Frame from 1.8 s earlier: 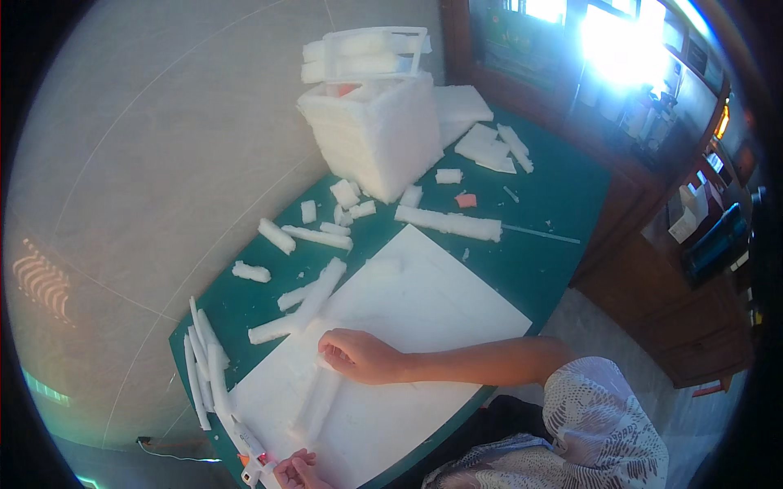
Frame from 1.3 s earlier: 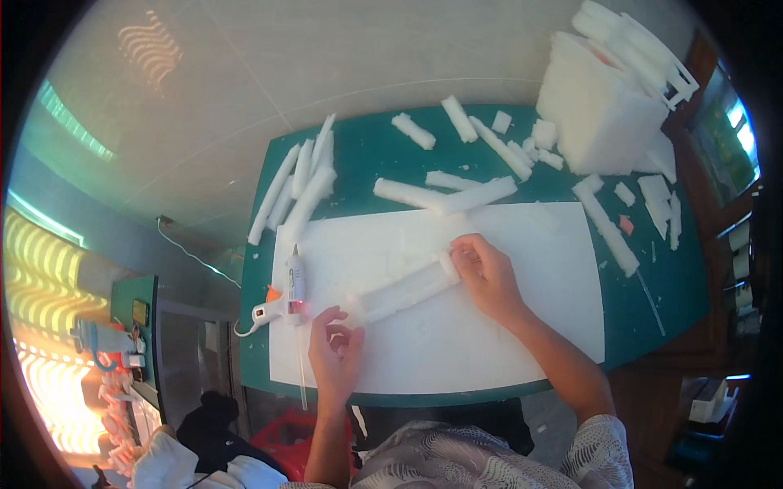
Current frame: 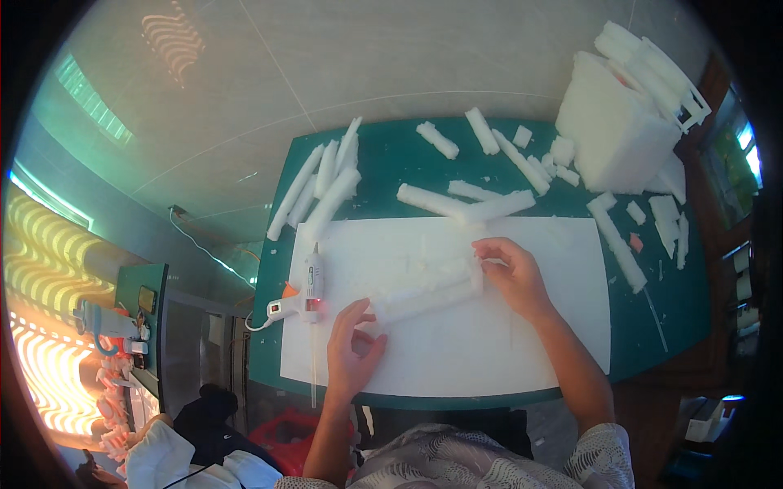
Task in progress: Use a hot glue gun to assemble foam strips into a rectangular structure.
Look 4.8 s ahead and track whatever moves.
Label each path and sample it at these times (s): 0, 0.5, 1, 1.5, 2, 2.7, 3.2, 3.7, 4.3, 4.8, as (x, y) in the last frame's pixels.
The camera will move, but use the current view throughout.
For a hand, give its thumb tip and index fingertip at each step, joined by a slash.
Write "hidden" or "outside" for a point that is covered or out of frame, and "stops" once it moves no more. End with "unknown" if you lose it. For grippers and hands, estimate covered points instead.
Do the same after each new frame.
white rectangular foam frame: (426, 296) (419, 287) (428, 292) (428, 292) (417, 285) (437, 226) (429, 226) (425, 252) (433, 291) (445, 294)
left hand: (381, 338)/(366, 302) (372, 332)/(361, 310) (355, 325)/(361, 324) (360, 324)/(365, 325) (347, 323)/(356, 327) (353, 323)/(352, 323) (442, 307)/(415, 264) (416, 313)/(405, 285) (414, 344)/(410, 316) (415, 343)/(422, 323)
right hand: (487, 268)/(475, 249) (483, 267)/(473, 258) (486, 263)/(473, 253) (485, 259)/(472, 251) (470, 277)/(465, 243) (491, 249)/(485, 225) (473, 272)/(462, 247) (455, 298)/(445, 267) (454, 316)/(447, 300) (465, 304)/(454, 294)

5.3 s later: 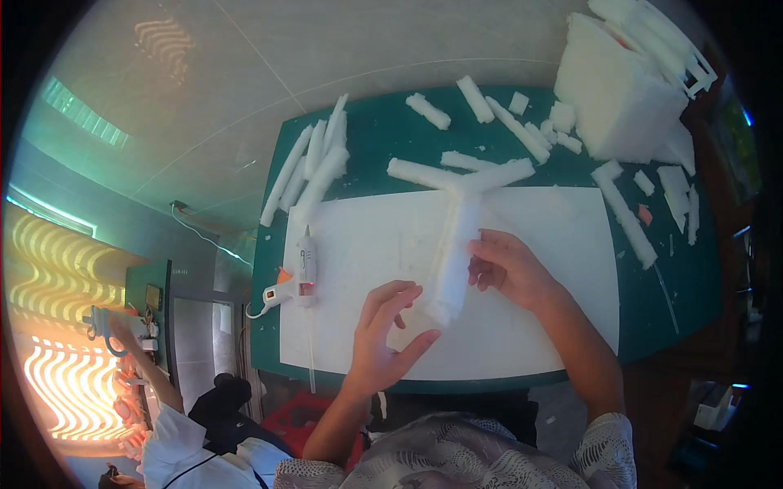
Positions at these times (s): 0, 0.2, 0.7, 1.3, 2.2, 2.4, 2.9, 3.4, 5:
white rectangular foam frame: (453, 259) (451, 259) (436, 259) (436, 261) (440, 256) (440, 257) (435, 259) hidden hidden
white hot glue gun with orange trigger: (302, 276) (302, 276) (302, 276) (302, 276) (305, 279) (329, 292) (378, 321) (387, 319) hidden
left hand: (432, 330)/(416, 287) (441, 321)/(426, 285) (411, 298)/(393, 260) (321, 303)/(310, 273) (286, 305)/(284, 267) (305, 320)/(311, 284) (347, 342)/(366, 306) (358, 338)/(375, 305) unknown
right hand: (471, 240)/(464, 251) (472, 236)/(463, 249) (461, 267)/(470, 231) (450, 282)/(451, 247) (459, 268)/(462, 237) (454, 273)/(459, 243) (453, 278)/(453, 250) unknown

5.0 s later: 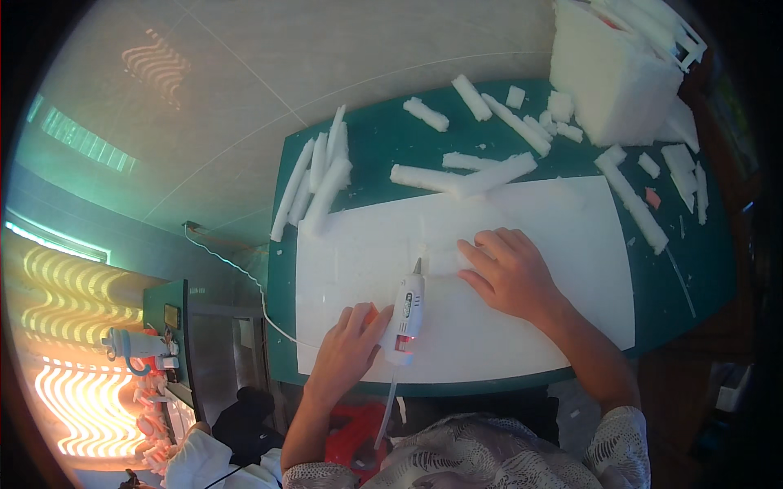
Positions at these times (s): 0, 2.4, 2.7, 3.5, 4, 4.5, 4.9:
white hot glue gun with orange trigger: hidden (407, 321) (408, 321) (354, 286) (372, 304) (394, 317) (391, 314)

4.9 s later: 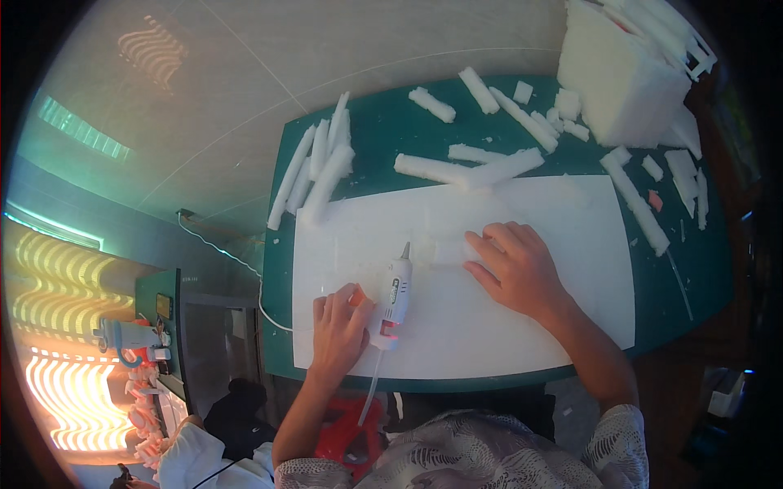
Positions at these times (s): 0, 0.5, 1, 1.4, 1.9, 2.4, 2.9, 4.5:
left hand: (361, 321)/(367, 301) (367, 311)/(379, 284) (368, 312)/(379, 288) stops

